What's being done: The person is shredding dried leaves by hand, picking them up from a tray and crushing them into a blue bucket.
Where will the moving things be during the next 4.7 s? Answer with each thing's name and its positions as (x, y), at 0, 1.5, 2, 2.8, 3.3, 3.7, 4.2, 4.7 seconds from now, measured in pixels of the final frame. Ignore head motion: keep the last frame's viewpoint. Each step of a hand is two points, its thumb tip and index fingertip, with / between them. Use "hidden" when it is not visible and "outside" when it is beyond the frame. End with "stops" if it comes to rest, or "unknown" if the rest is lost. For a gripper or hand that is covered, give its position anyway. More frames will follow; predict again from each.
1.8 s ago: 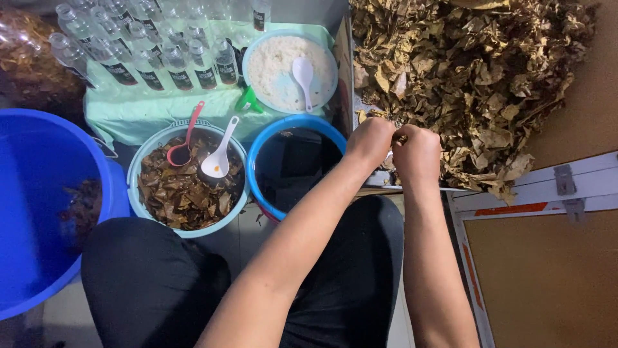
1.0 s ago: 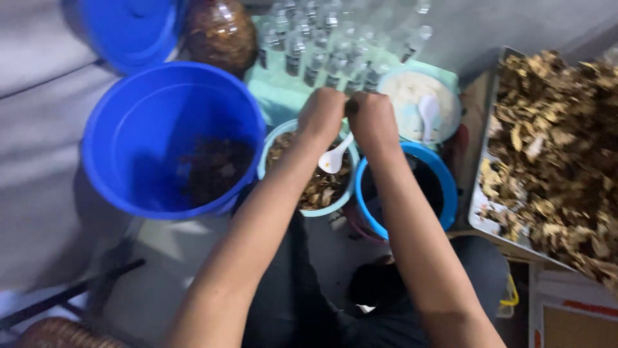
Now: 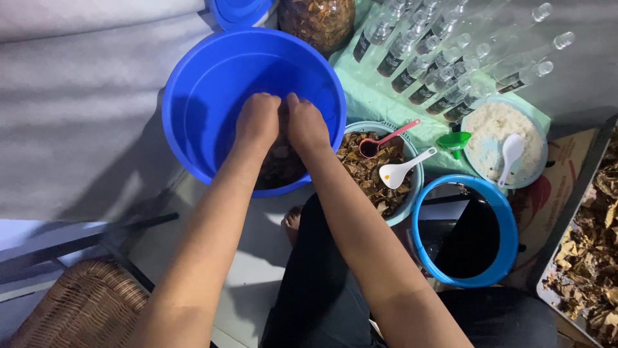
left hand: (265, 113)/(275, 107) (269, 122)/(281, 113) (270, 120)/(280, 112) (275, 124)/(282, 117) (390, 143)/(393, 140) (518, 230)/(535, 221) (538, 285)/(558, 273) (558, 264)/(575, 266)
right hand: (297, 118)/(292, 103) (297, 126)/(290, 107) (300, 120)/(290, 114) (301, 129)/(296, 126) (411, 153)/(411, 151) (532, 243)/(549, 234) (545, 293)/(575, 292) (552, 294)/(566, 286)

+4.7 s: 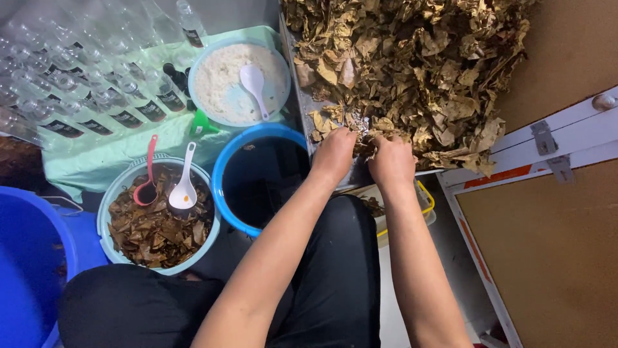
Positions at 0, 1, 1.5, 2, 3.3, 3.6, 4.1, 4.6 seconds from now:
handful of dried leaves: (365, 146) (362, 145) (355, 144) (327, 137) outside outside outside outside
left hand: (343, 143)/(354, 133) (350, 144)/(359, 134) (341, 142)/(337, 151) (309, 134)/(314, 144) outside outside outside outside
right hand: (372, 159)/(376, 143) (368, 145)/(357, 140) (353, 156)/(350, 141) (322, 143)/(324, 139) outside outside outside outside

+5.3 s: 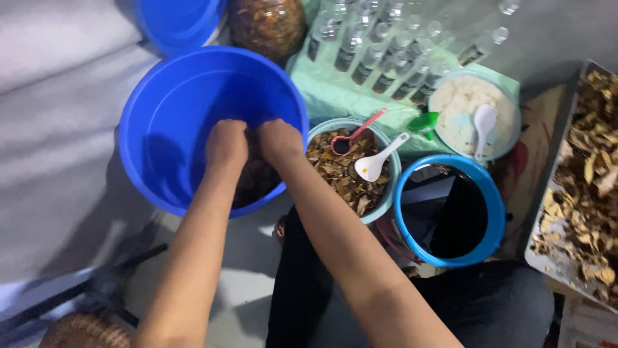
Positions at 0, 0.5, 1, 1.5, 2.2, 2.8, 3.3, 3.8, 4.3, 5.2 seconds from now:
handful of dried leaves: hidden hidden hidden (564, 218) (552, 216) (544, 213) (561, 218) (574, 188) (446, 118) (243, 130)
left hand: (238, 133)/(244, 134) (277, 124)/(283, 116) (451, 151)/(444, 150) (563, 216)/(586, 203) (539, 204)/(554, 201) (542, 201)/(539, 200) (564, 204)/(557, 215) (569, 183)/(567, 187) (437, 117)/(437, 127) (235, 134)/(234, 110)
right hand: (270, 138)/(270, 142) (311, 137)/(309, 128) (495, 172)/(517, 156) (558, 219)/(586, 213) (547, 221)/(572, 213) (534, 217)/(548, 209) (562, 218)/(556, 212) (574, 194)/(568, 188) (449, 124)/(442, 123) (250, 128)/(239, 120)

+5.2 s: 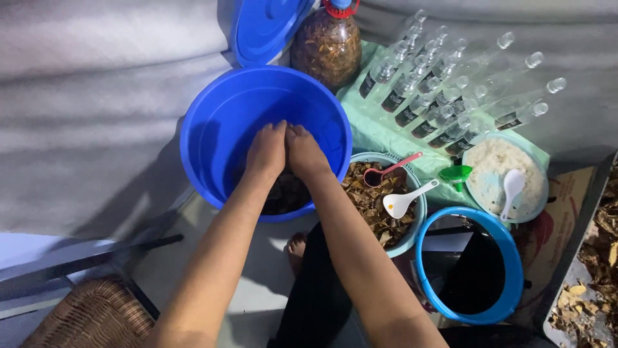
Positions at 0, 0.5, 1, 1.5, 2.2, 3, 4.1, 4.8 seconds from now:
handful of dried leaves: (287, 143) (290, 147) (292, 148) (294, 153) hidden hidden hidden hidden
left hand: (279, 146)/(283, 124) (277, 151)/(286, 133) (277, 151)/(284, 142) (280, 152)/(287, 147) (362, 167)/(367, 161) (552, 285)/(565, 278) (587, 300)/(607, 299) (596, 305)/(598, 302)
right hand: (295, 143)/(286, 134) (302, 150)/(294, 133) (303, 146)/(292, 140) (306, 148)/(302, 145) (370, 171)/(372, 170) (586, 297)/(610, 296) (608, 323)/(615, 313) (601, 315)/(606, 309)

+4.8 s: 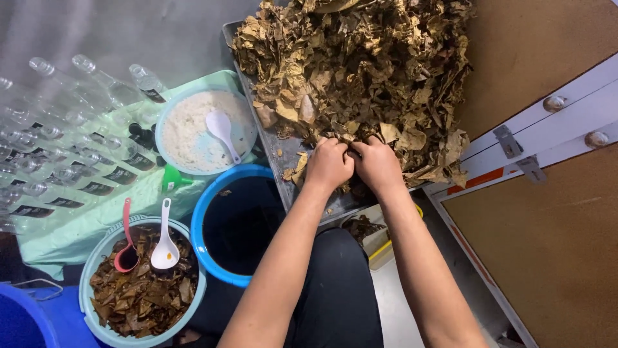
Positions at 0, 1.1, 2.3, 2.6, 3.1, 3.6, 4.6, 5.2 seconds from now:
handful of dried leaves: (351, 154) (345, 158) (336, 166) (329, 161) (285, 169) (100, 241) outside outside
left hand: (344, 156)/(345, 150) (334, 172)/(337, 134) (319, 163)/(327, 162) (310, 159)/(321, 154) (265, 171)/(276, 165) (87, 262)/(89, 267) outside outside
right hand: (354, 157)/(353, 147) (354, 165)/(346, 150) (346, 168)/(335, 156) (333, 159)/(325, 149) (292, 166)/(281, 158) (119, 232)/(93, 232) outside outside

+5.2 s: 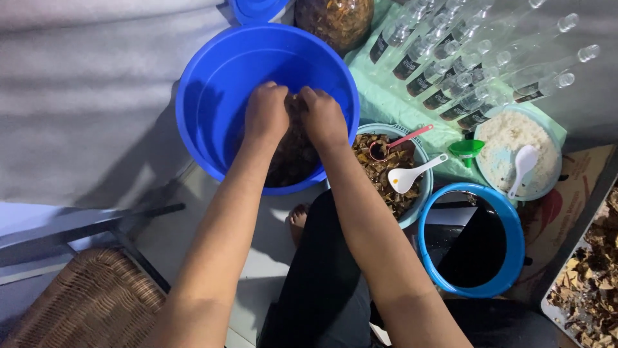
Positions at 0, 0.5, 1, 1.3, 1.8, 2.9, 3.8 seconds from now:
left hand: (275, 106)/(284, 100) (280, 101)/(290, 97) (286, 104)/(295, 97) (286, 106)/(295, 100) (292, 115)/(297, 107) (458, 177)/(452, 176) (570, 281)/(584, 272)
right hand: (306, 108)/(302, 99) (308, 103)/(300, 99) (309, 112)/(305, 101) (318, 111)/(311, 96) (321, 116)/(316, 110) (504, 192)/(505, 196) (581, 291)/(599, 293)

